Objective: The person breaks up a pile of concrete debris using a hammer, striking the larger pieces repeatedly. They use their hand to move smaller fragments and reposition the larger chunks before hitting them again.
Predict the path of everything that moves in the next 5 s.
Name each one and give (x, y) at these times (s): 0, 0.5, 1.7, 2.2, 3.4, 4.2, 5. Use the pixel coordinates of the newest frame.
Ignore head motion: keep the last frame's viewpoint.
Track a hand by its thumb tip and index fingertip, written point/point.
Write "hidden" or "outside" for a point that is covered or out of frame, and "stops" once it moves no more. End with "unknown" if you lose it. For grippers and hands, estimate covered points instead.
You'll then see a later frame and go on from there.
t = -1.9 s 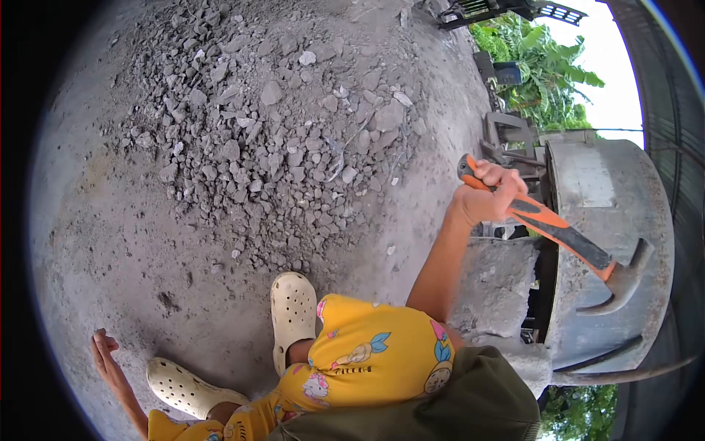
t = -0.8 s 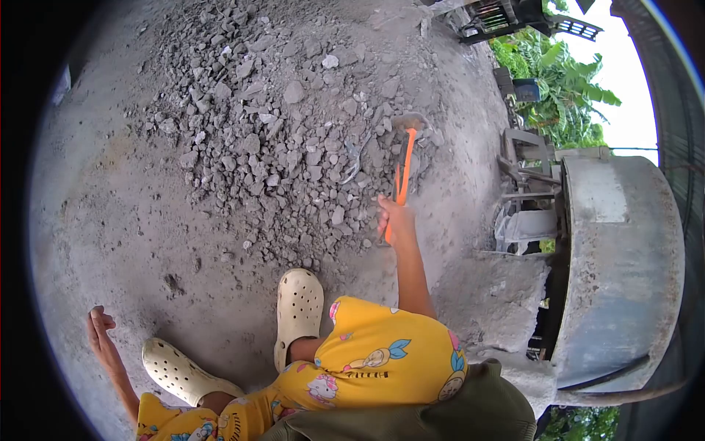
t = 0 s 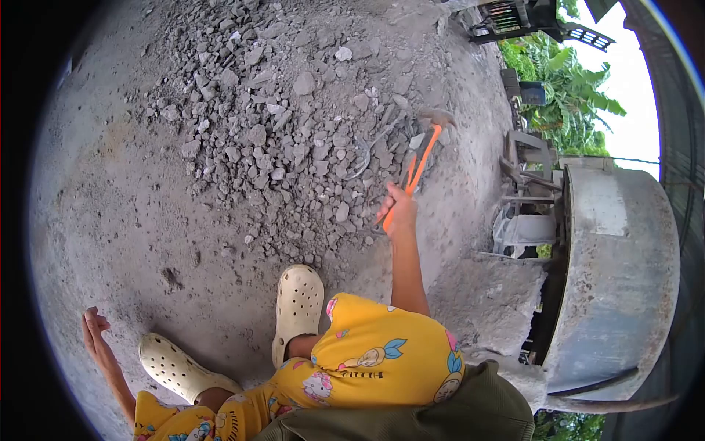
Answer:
orange and black claw hammer: (418, 165) (412, 190) (537, 185) (393, 179) (536, 235) (472, 193) (530, 243)
left hand: (88, 315)/(95, 308) (92, 293)/(99, 288) (92, 308)/(99, 301) (86, 312)/(95, 304) (84, 302)/(93, 296) (81, 306)/(88, 296) (78, 300)/(85, 292)
right hand: (394, 182)/(392, 186) (389, 212)/(389, 217) (499, 187)/(492, 195) (373, 195)/(376, 204) (475, 209)/(472, 213) (428, 193)/(424, 199) (488, 219)/(482, 225)

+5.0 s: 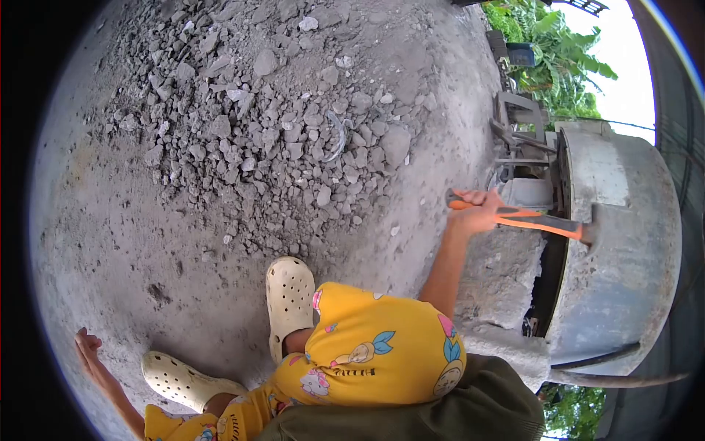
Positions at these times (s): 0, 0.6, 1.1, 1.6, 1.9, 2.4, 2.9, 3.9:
orange and black claw hammer: (531, 219) (647, 236) (484, 192) (397, 194) (543, 200) (397, 196) (558, 249) (406, 243)
right hand: (484, 193)/(478, 199) (608, 202)/(596, 216) (455, 210)/(455, 215) (385, 206)/(386, 211) (512, 207)/(509, 212) (378, 207)/(376, 210) (520, 221)/(516, 228) (394, 250)/(395, 259)

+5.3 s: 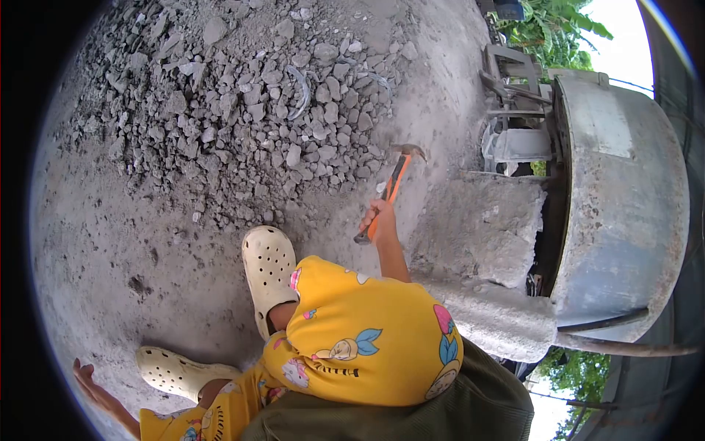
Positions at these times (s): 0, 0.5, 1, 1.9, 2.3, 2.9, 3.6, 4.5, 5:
orange and black claw hammer: (390, 190) (499, 162) (491, 136) (466, 183) (453, 151) (390, 192) (374, 205) (459, 184) (390, 255)
right hand: (374, 199)/(376, 207) (446, 152)/(443, 158) (446, 148)/(445, 154) (420, 182)/(417, 189) (421, 171)/(418, 178) (370, 203)/(370, 211) (353, 223)/(353, 226) (419, 200)/(419, 204) (382, 275)/(384, 277)

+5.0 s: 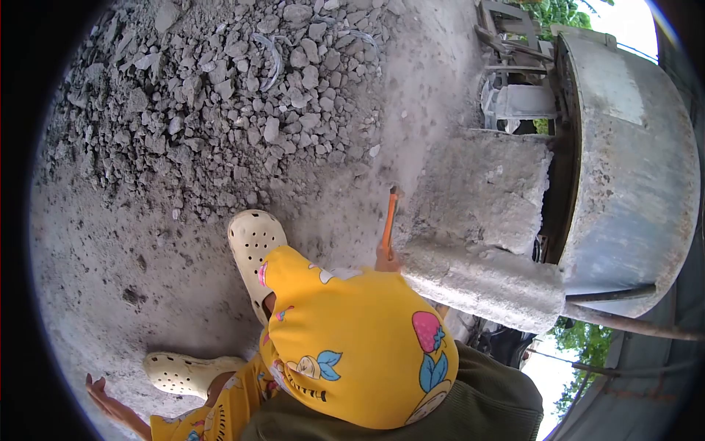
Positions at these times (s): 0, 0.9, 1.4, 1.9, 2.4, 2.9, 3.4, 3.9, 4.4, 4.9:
orange and black claw hammer: (389, 224) (333, 150) (520, 128) (464, 75) (329, 115) (308, 132) (558, 113) (410, 90) (291, 90) (514, 71)
left hand: (91, 390)/(87, 374) (91, 391)/(86, 377) (95, 398)/(92, 384) (99, 404)/(93, 389) (100, 406)/(95, 392) (92, 388)/(91, 375) (95, 391)/(92, 376) (99, 402)/(96, 388) (95, 396)/(91, 382) (92, 391)/(94, 377)
right hand: (382, 246)/(385, 247) (349, 173)/(319, 189) (482, 156)/(418, 127) (467, 125)/(396, 118) (350, 131)/(316, 157) (326, 154)/(309, 172) (527, 131)/(464, 98) (428, 117)/(377, 124) (275, 129)/(281, 132) (405, 53)/(401, 68)

